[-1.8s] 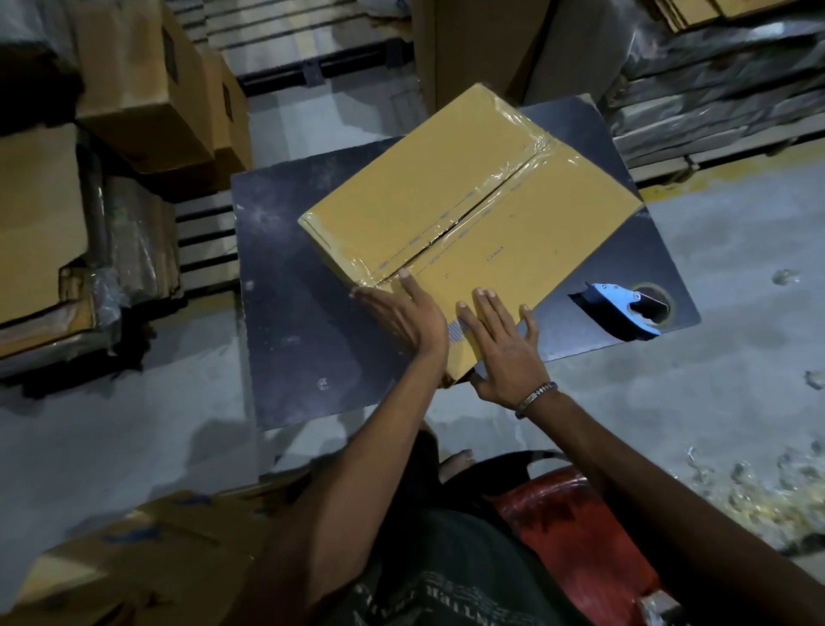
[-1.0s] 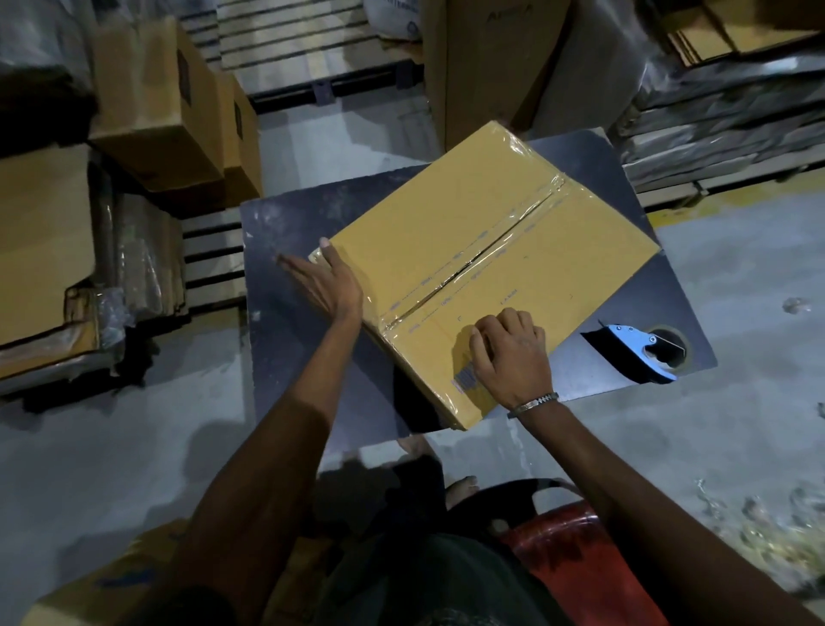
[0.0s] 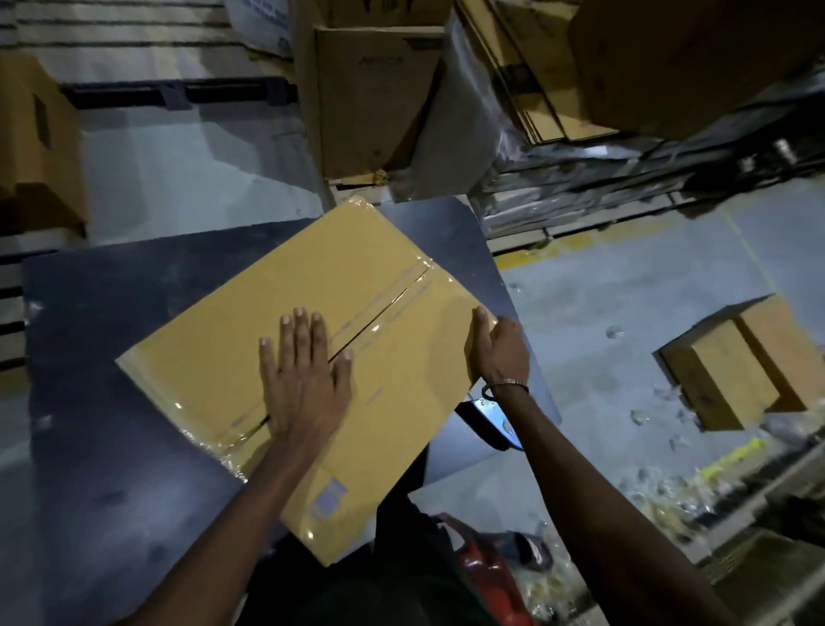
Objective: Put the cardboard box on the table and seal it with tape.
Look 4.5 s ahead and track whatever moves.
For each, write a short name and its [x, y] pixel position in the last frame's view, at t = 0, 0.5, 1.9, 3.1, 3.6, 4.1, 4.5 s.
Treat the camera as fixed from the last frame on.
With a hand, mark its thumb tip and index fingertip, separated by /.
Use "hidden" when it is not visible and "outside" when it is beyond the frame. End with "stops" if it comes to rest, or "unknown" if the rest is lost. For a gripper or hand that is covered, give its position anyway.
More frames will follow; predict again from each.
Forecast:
plain cardboard box with small barcode: [322, 368] [322, 368] [322, 368] [322, 368] [343, 365] [447, 263] [700, 282]
left hand: [340, 354]/[308, 320] [346, 352]/[313, 315] [346, 354]/[314, 317] [346, 350]/[311, 316] [249, 413]/[209, 450] [366, 269]/[324, 268] [655, 232]/[604, 198]
right hand: [483, 311]/[489, 336] [442, 271]/[449, 291] [343, 189]/[356, 186] [474, 287]/[470, 314] [424, 276]/[435, 278] [585, 253]/[599, 250] [805, 351]/[810, 368]

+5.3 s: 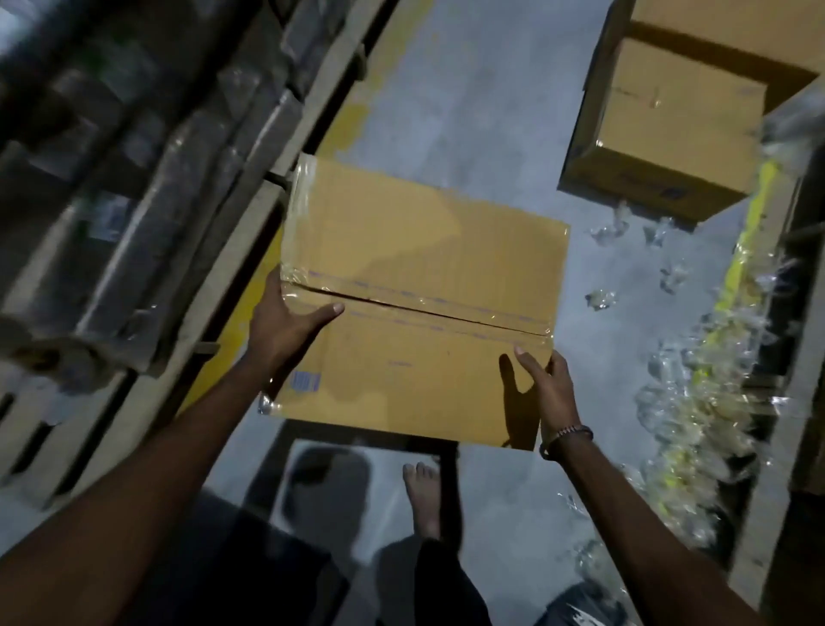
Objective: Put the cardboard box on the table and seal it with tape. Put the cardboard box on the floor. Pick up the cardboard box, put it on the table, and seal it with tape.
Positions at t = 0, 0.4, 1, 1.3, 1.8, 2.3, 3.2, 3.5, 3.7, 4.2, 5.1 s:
plain cardboard box with small barcode: [419, 307] [437, 323] [422, 344] stops
left hand: [346, 304]/[297, 261] [388, 394]/[370, 362] [200, 521]/[186, 446] unknown
right hand: [515, 347]/[540, 349] [477, 391]/[492, 381] [219, 544]/[247, 492] unknown

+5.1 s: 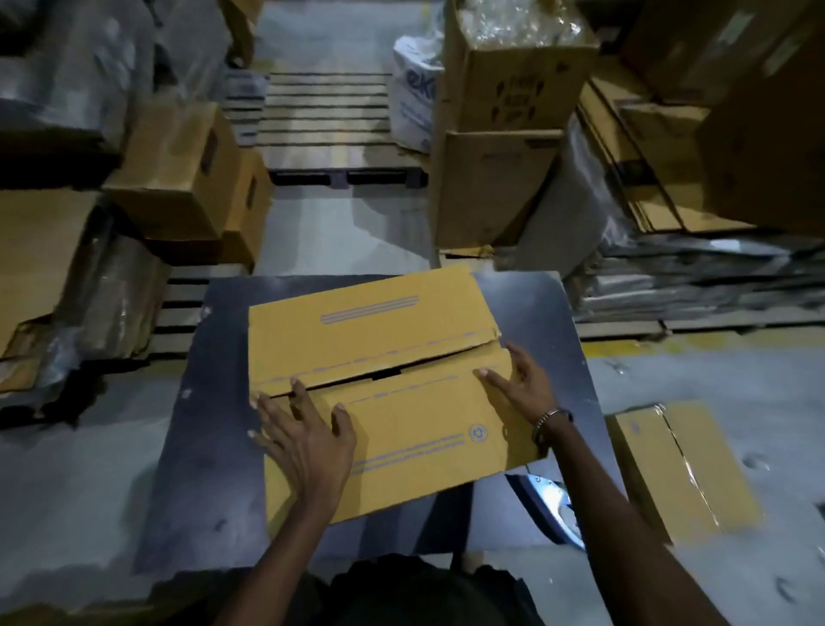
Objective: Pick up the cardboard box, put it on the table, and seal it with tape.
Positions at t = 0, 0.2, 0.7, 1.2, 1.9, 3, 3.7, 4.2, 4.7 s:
cardboard box with blue printing: [387, 387] [374, 390] [382, 389] [382, 389] [382, 389] [382, 389] [382, 389] [392, 379] [420, 371]
blue tape dispenser: [557, 509] [557, 509] [545, 497] [591, 473] [447, 382] [325, 379] [324, 385] [380, 362] [446, 347]
left hand: [337, 410]/[294, 385] [399, 411]/[377, 376] [477, 425]/[474, 396] [485, 417]/[480, 396] [403, 376]/[408, 365] [256, 413]/[235, 420] [263, 394]/[262, 393] [265, 396]/[260, 399] [275, 387]/[291, 409]
right hand: [481, 373]/[503, 347] [562, 412]/[557, 428] [537, 521]/[567, 502] [604, 499]/[618, 473] [469, 395]/[476, 362] [308, 362]/[303, 350] [299, 373]/[336, 369] [367, 346]/[399, 346] [449, 333]/[485, 336]

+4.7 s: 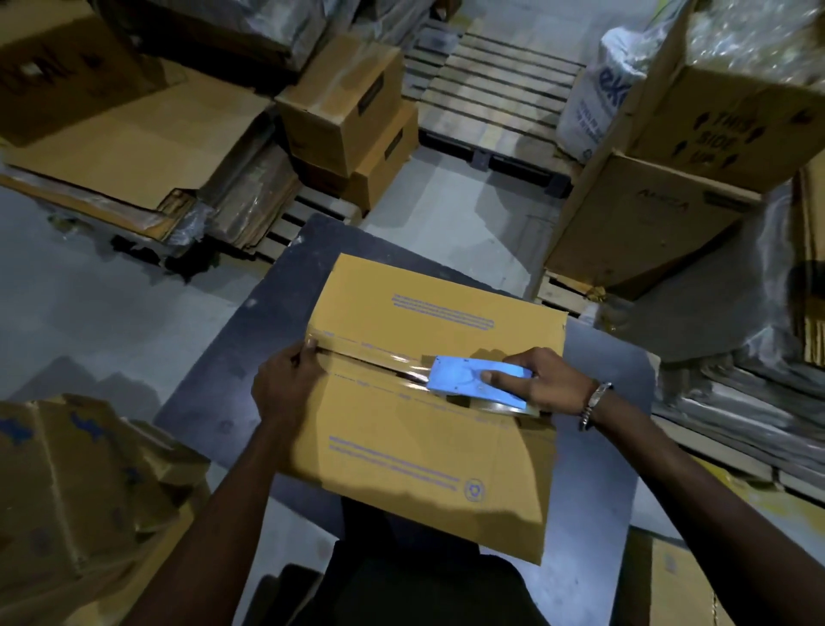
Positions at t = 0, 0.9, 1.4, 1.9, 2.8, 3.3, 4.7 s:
cardboard box with blue printing: [432, 398] [457, 406] [457, 406] [457, 406] [457, 406] [457, 406] [421, 385]
blue tape dispenser: [480, 382] [578, 421] [581, 420] [586, 422] [598, 455] [620, 486] [605, 509]
left hand: [306, 338]/[314, 363] [395, 372]/[369, 343] [583, 476]/[529, 396] [543, 458]/[516, 392] [545, 456]/[519, 391] [552, 456]/[523, 392] [485, 449]/[502, 408]
right hand: [484, 373]/[523, 394] [577, 414]/[606, 442] [579, 411]/[609, 437] [592, 422]/[623, 446] [597, 434]/[625, 464] [615, 484]/[627, 519] [517, 396]/[541, 393]

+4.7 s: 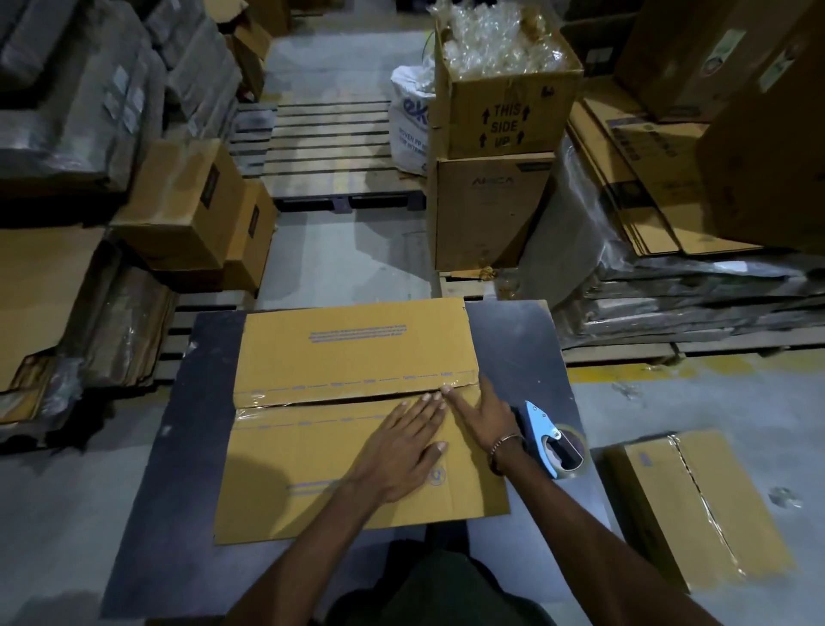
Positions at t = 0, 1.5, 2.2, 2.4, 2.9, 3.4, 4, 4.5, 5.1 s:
cardboard box with blue printing: [357, 416] [327, 473] stops
blue tape dispenser: [553, 441] [553, 441] [528, 416] [492, 409] [468, 400] [448, 372] [438, 349] [436, 349] [467, 412]
left hand: [442, 443]/[440, 402] [461, 415]/[453, 391] [457, 388]/[464, 385] [461, 360]/[467, 357] [443, 367]/[447, 370] [417, 317]/[414, 320] [414, 320]/[402, 323] [421, 317]/[412, 322] [438, 348]/[434, 327]
right hand: [445, 385]/[466, 373] [501, 436]/[509, 447] [519, 433]/[538, 445] [496, 421]/[505, 429] [484, 410]/[475, 411] [458, 378]/[451, 387] [442, 342]/[447, 363] [435, 341]/[448, 370] [470, 398]/[488, 432]

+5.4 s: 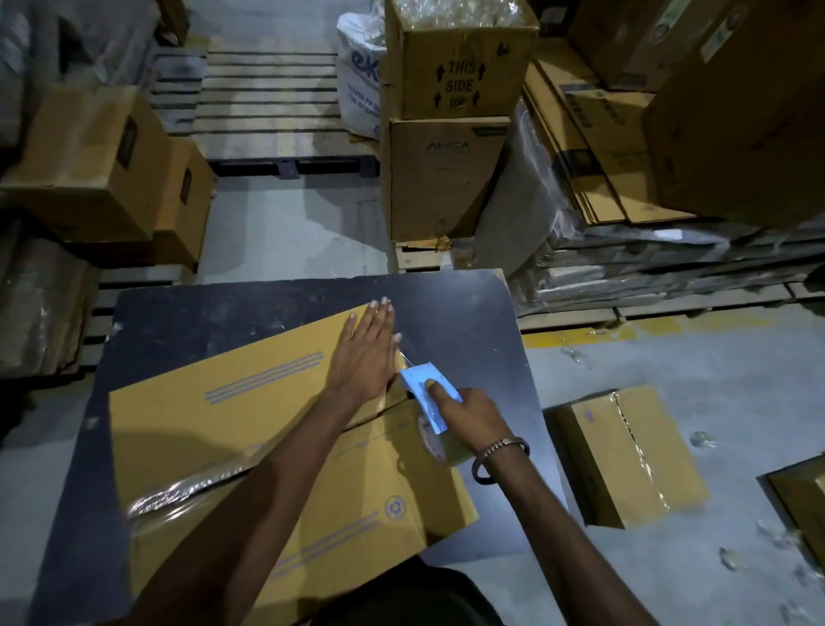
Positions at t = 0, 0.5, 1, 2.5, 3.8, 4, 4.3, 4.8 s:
blue tape dispenser: [433, 404] [458, 468] [482, 520] [508, 539] [515, 539] [539, 513] [538, 521] [553, 543]
left hand: [391, 336]/[384, 307] [416, 358]/[399, 327] [418, 376]/[403, 340] [427, 377]/[411, 344] [439, 380]/[414, 346] [467, 423]/[431, 369] [474, 487]/[447, 424] [445, 504]/[428, 434]
right hand: [429, 380]/[446, 417] [451, 442]/[463, 481] [478, 494]/[489, 538] [503, 521]/[506, 544] [510, 522]/[516, 552] [526, 516]/[539, 525] [517, 522]/[528, 525] [474, 490]/[466, 487]

